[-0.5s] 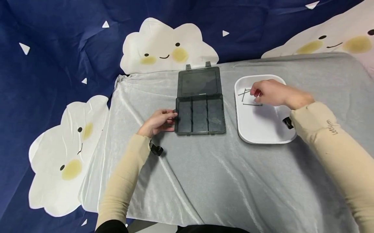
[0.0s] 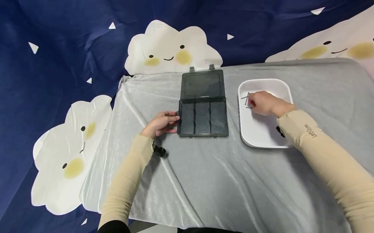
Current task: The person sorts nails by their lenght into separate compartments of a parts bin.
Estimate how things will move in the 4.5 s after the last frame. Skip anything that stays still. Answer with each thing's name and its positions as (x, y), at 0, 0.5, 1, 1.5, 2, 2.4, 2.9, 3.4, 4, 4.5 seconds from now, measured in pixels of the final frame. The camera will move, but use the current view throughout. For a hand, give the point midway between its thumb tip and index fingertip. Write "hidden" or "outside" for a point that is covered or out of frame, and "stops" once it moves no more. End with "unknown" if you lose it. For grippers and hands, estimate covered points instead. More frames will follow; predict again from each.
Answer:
long metal nail: (251, 108) (251, 109) (250, 111) (250, 114) (250, 113) (253, 111) (255, 108) (254, 106) (252, 102) (245, 98)
right hand: (257, 107) (255, 109) (255, 112) (255, 115) (256, 114) (257, 113) (259, 109) (258, 107) (255, 102) (249, 99)

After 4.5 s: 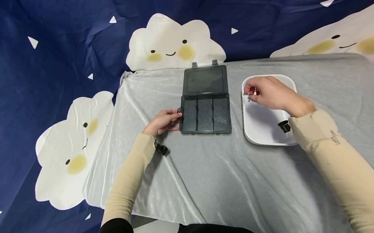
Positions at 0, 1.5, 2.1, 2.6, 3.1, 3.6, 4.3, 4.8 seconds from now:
long metal nail: (250, 95) (222, 98) (220, 100) stops
right hand: (253, 95) (225, 98) (224, 100) (222, 100) (222, 101) (227, 94) (254, 75) (257, 92)

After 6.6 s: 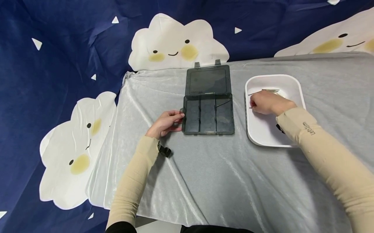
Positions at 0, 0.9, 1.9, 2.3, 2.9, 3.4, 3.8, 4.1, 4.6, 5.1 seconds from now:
long metal nail: (252, 107) (253, 110) (260, 106) (262, 102) (262, 98) (255, 92) (247, 91) (241, 93) (234, 98) (230, 104)
right hand: (259, 108) (260, 112) (265, 108) (266, 104) (266, 100) (259, 94) (251, 92) (245, 93) (237, 99) (233, 105)

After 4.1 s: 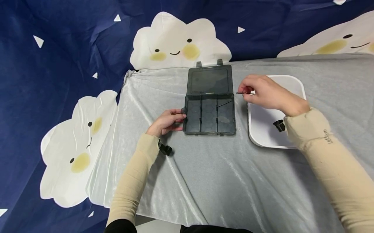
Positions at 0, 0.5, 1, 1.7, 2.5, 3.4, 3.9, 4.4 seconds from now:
long metal nail: (243, 94) (236, 99) (232, 105) (226, 112) (223, 114) stops
right hand: (247, 94) (239, 99) (235, 105) (232, 111) (229, 111) (243, 93) (262, 85) (263, 97)

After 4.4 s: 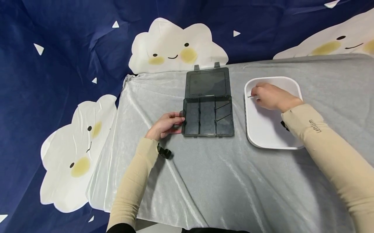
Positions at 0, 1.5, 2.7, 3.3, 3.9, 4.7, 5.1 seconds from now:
long metal nail: (253, 96) (252, 104) (257, 103) (260, 100) (259, 95) (248, 92) (238, 98)
right hand: (260, 99) (260, 108) (262, 106) (264, 101) (264, 96) (252, 93) (243, 99)

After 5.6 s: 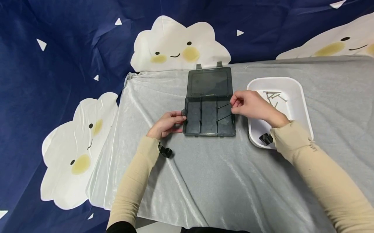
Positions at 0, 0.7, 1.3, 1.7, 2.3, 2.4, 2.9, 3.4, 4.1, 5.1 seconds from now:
long metal nail: (233, 107) (229, 113) (225, 124) stops
right hand: (238, 108) (236, 113) (241, 105) (253, 91) (272, 85) (273, 88) (275, 97) (276, 99) (272, 103) (273, 105)

